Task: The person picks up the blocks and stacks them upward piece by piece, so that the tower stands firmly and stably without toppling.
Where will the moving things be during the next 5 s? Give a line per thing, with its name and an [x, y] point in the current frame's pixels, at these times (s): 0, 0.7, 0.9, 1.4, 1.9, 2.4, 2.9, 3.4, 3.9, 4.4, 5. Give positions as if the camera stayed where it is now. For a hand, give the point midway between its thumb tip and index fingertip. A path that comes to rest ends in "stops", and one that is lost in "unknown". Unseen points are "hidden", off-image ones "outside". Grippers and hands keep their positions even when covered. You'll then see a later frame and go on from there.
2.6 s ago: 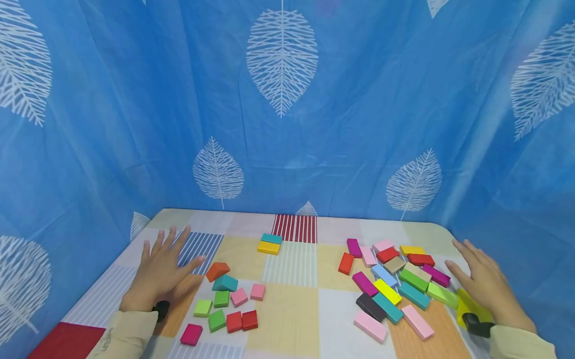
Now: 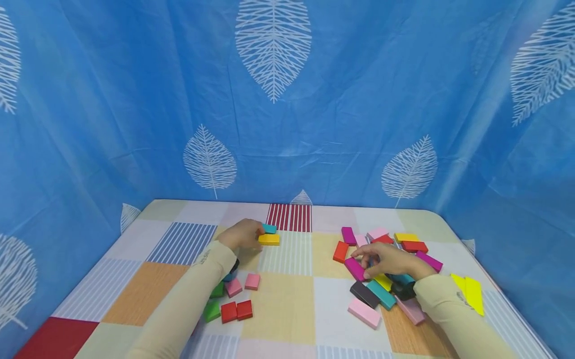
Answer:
golden yellow rectangular block: [269, 239] [283, 254] [283, 254] [282, 266] stops
magenta rectangular block: [356, 269] [337, 267] [332, 268] [312, 268] [295, 267] stops
teal rectangular block: [270, 228] [270, 228] [270, 228] [270, 228] [270, 228] [270, 228] [270, 228] [270, 228] [266, 229] [272, 234] [280, 238]
left hand: [264, 244] [286, 254] [284, 259] [281, 270] [279, 271] [279, 271] [279, 271] [272, 241] [265, 226] [271, 237] [279, 239]
right hand: [360, 270] [343, 270] [338, 271] [319, 272] [300, 270] [296, 269] [297, 270] [316, 255] [342, 247] [339, 254] [337, 261]

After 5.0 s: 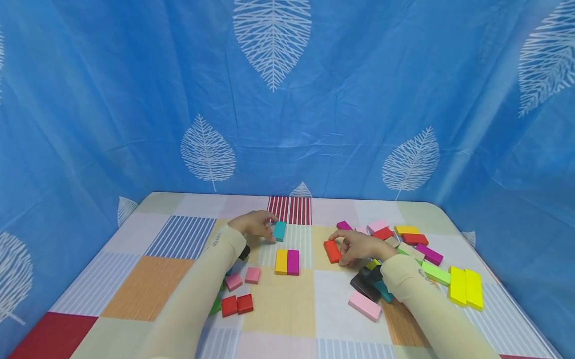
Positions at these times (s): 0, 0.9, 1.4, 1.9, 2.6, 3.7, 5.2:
teal rectangular block: [279, 231] [314, 247] [311, 259] stops
orange-red rectangular block: [332, 251] [332, 251] [328, 255] [323, 258] stops
magenta rectangular block: [344, 225] [344, 225] [344, 225] [344, 225] [344, 225] [341, 226] [295, 240]
left hand: [279, 232] [314, 248] [309, 261] [281, 266] [294, 267] [285, 265] [283, 265]
right hand: [337, 255] [338, 254] [333, 259] [322, 262] [313, 264] [343, 236] [307, 242]

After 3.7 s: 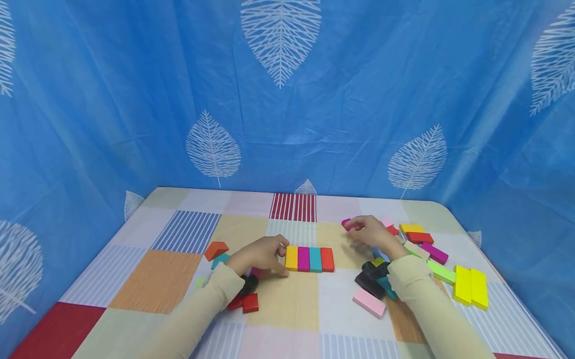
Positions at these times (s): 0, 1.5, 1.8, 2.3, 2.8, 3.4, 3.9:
magenta rectangular block: [348, 224] [301, 237] [297, 239] stops
right hand: [348, 234] [312, 239] [308, 241] [307, 242] [325, 235] [362, 261] [370, 286]

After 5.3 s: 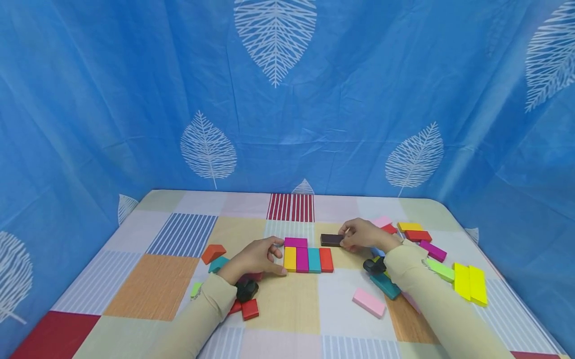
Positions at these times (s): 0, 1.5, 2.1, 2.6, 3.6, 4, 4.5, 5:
black rectangular block: [332, 240] [318, 242] stops
light pink rectangular block: [369, 303] [369, 303] [369, 303] [369, 302] [326, 293] [305, 282] [296, 277] [297, 276]
right hand: [343, 243] [329, 244] [343, 256] [377, 302] [340, 297] [319, 288] [309, 284] [316, 281]

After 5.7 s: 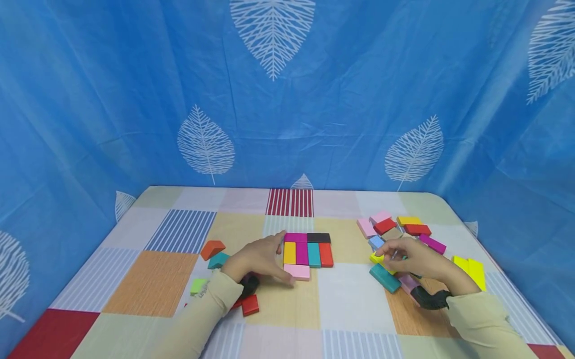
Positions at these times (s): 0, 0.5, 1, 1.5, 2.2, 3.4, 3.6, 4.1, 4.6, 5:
teal rectangular block: [385, 278] [380, 278] [368, 283] [336, 280] [322, 272] stops
light pink rectangular block: [367, 227] [367, 227] [367, 227] [367, 227] [367, 227] [367, 227] [367, 227] [366, 227] [354, 228] [346, 226]
right hand: [383, 265] [381, 282] [374, 282] [350, 285] [337, 276] [352, 233] [367, 221] [371, 227] [356, 229] [349, 230]

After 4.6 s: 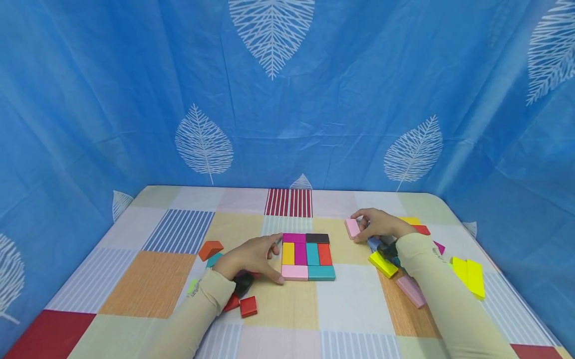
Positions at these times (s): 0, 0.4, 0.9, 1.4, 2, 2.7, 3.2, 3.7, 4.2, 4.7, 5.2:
light pink rectangular block: [353, 228] [345, 226] [320, 238] [302, 248] [296, 251] stops
bright yellow rectangular block: [384, 264] [384, 264] [384, 264] [384, 264] [384, 264] [384, 264] [384, 264] [384, 265] [380, 265] [353, 252] [328, 250]
right hand: [355, 229] [348, 231] [321, 241] [304, 250] [298, 253] [328, 250] [374, 254] [385, 265] [382, 268] [356, 255] [331, 252]

